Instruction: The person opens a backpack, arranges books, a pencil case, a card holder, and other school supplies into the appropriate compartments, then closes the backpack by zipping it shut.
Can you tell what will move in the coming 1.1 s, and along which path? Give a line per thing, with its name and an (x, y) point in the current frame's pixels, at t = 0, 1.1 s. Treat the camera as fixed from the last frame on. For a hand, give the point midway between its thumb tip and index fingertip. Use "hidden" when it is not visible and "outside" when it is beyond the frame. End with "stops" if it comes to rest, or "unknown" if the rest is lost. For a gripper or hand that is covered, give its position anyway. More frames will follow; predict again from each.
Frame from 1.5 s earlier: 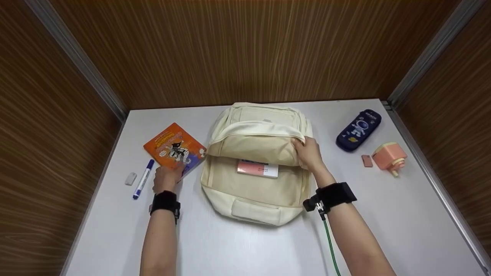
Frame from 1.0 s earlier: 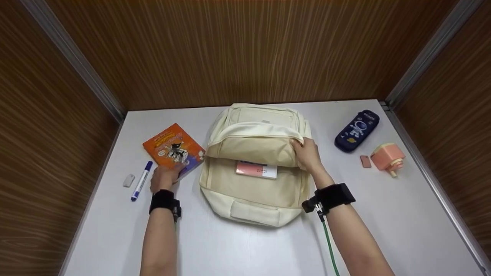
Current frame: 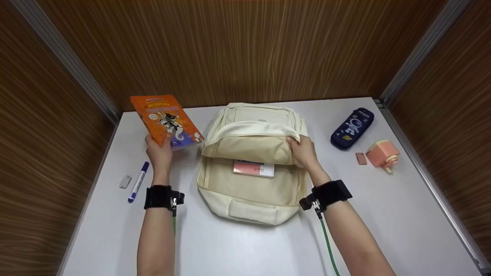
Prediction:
orange picture book: (166, 121) (239, 139)
left hand: (167, 132) (218, 138)
right hand: (293, 138) (292, 124)

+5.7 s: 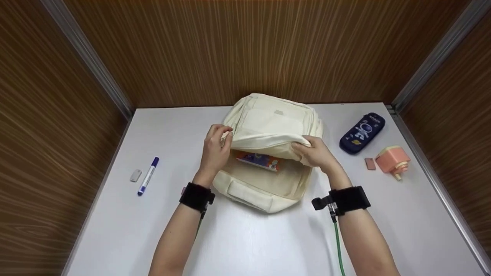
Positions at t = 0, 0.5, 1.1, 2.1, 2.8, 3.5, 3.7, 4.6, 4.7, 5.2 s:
left hand: (237, 130) (241, 150) (244, 157) (250, 164) (214, 146) (218, 149) (218, 149) (220, 150) (220, 153) (219, 167)
right hand: (297, 144) (294, 164) (285, 161) (278, 158) unknown

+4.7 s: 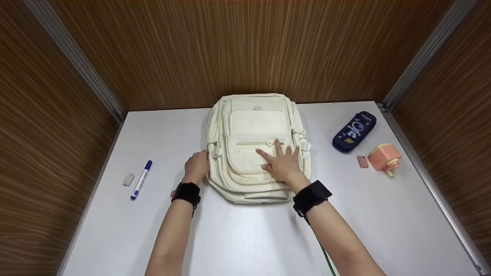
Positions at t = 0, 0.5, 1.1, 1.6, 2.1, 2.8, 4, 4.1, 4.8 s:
left hand: (214, 154) (212, 168) (211, 181) (215, 189) (216, 193) (221, 185) (221, 192) (220, 195) (220, 187)

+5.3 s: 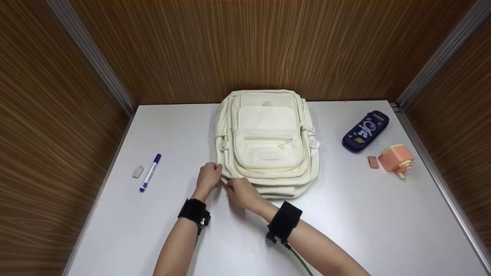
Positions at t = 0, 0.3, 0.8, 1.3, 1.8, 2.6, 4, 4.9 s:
left hand: (224, 167) (222, 163) (223, 164) (222, 164) (249, 162) (262, 171) (282, 179) (279, 185)
right hand: (231, 187) (240, 185) (254, 189) (275, 192) (274, 189) (274, 185) (310, 185) (329, 169)

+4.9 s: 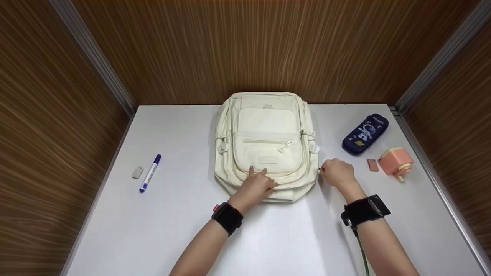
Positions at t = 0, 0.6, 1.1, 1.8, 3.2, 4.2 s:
left hand: (280, 187) (279, 188) (279, 189) (279, 190) (268, 163) (267, 163)
right hand: (329, 171) (326, 155) (326, 147) (323, 142) (309, 134) (317, 160)

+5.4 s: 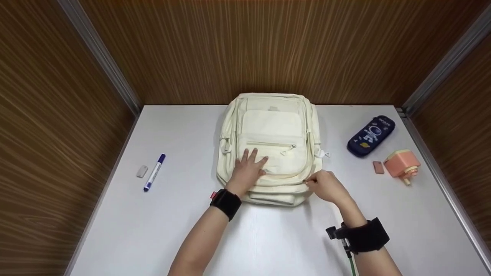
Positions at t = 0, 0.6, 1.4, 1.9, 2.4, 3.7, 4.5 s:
left hand: (271, 163) (271, 163) (276, 174) (283, 187) (279, 185) (248, 181) (243, 177)
right hand: (315, 184) (296, 188) (286, 188) (284, 189) (289, 183) (289, 184) (284, 178)

